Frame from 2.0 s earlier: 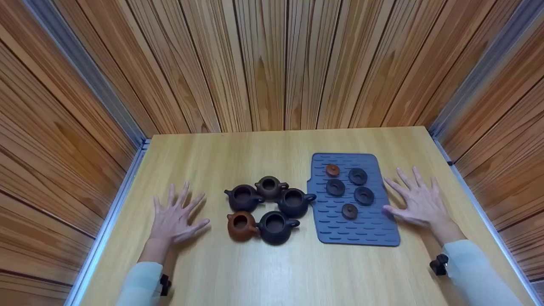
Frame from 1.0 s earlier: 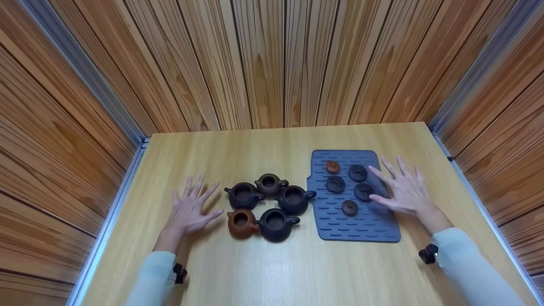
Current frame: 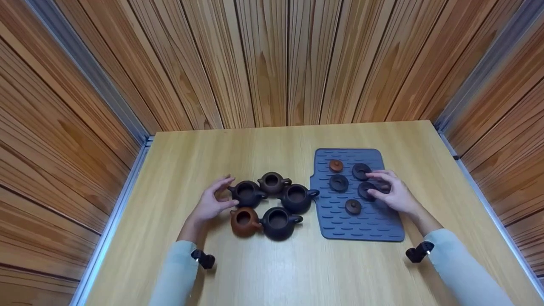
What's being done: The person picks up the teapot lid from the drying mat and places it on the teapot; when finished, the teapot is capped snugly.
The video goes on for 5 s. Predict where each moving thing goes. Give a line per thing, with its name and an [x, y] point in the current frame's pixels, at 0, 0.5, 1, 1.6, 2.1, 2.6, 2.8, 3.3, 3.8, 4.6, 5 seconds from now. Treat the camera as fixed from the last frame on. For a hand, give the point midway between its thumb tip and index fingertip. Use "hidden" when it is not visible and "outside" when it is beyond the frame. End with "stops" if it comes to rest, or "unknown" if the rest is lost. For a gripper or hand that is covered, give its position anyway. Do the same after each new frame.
black teapot lid: [367, 191] [367, 191] [368, 191] [367, 191] [366, 187] [358, 180] [350, 177] [327, 176] [307, 174] [275, 174] [263, 174]
right hand: [371, 184] [369, 188] [370, 189] [370, 189] [369, 184] [360, 177] [353, 174] [329, 174] [310, 172] [277, 172] [265, 172]

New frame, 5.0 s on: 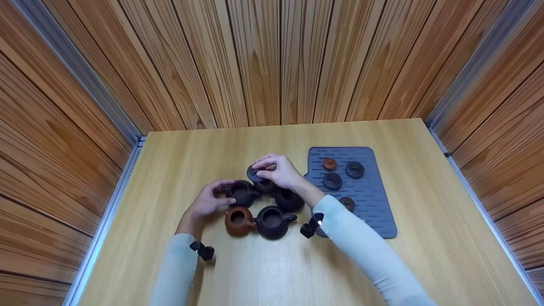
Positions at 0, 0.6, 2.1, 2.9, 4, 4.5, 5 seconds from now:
black teapot lid: [257, 173] [246, 177] [239, 190] stops
right hand: [259, 171] [248, 175] [240, 189] [242, 189] [259, 187] [290, 187] [319, 191]

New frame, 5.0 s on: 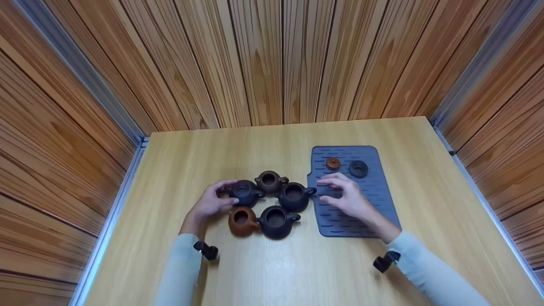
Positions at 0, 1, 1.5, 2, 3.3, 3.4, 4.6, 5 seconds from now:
dark brown teapot lid: [351, 203] [351, 203] [350, 203] [350, 203] [350, 203] [351, 203] [339, 186] [322, 177]
left hand: [242, 191] [242, 190] [242, 191] [248, 180] [272, 180] stops
right hand: [323, 191] [350, 201] [352, 203] [352, 203] [352, 202] [352, 202] [341, 186] [324, 176]

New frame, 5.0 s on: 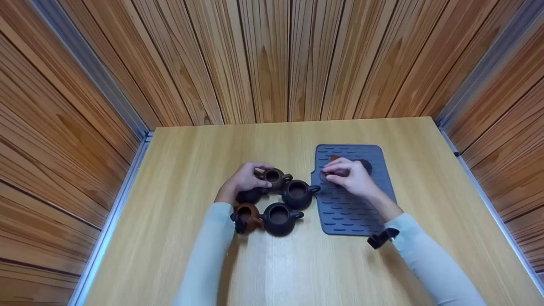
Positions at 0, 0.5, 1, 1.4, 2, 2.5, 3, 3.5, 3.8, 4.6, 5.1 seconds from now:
dark brown teapot lid: [326, 175] [306, 167] [288, 163] [279, 161] [274, 168] [273, 172] stops
right hand: [328, 174] [308, 166] [290, 161] [280, 160] [277, 167] [276, 171] [275, 174] [275, 173] [280, 169] [310, 160] [327, 158]

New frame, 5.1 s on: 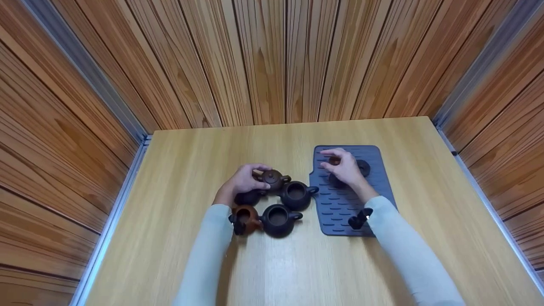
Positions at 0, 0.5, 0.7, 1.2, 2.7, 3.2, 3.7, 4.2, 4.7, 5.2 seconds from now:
left hand: [274, 179] [274, 179] [274, 179] [274, 179] [270, 175] [251, 182] [239, 200] [243, 218] stops

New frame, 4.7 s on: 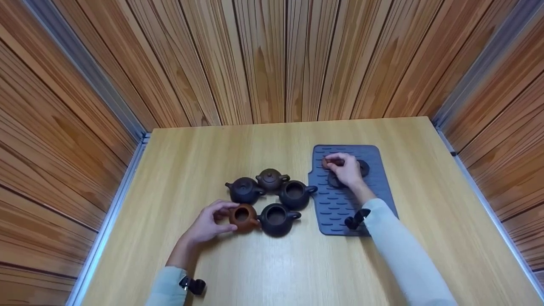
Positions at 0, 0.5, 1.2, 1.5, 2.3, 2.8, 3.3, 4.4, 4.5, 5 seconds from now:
orange clay teapot lid: [328, 162] [325, 158] [301, 171] [286, 178] [254, 193] [245, 205] [243, 210] stops
right hand: [331, 161] [328, 158] [304, 172] [288, 179] [257, 194] [248, 204] [245, 210] stops

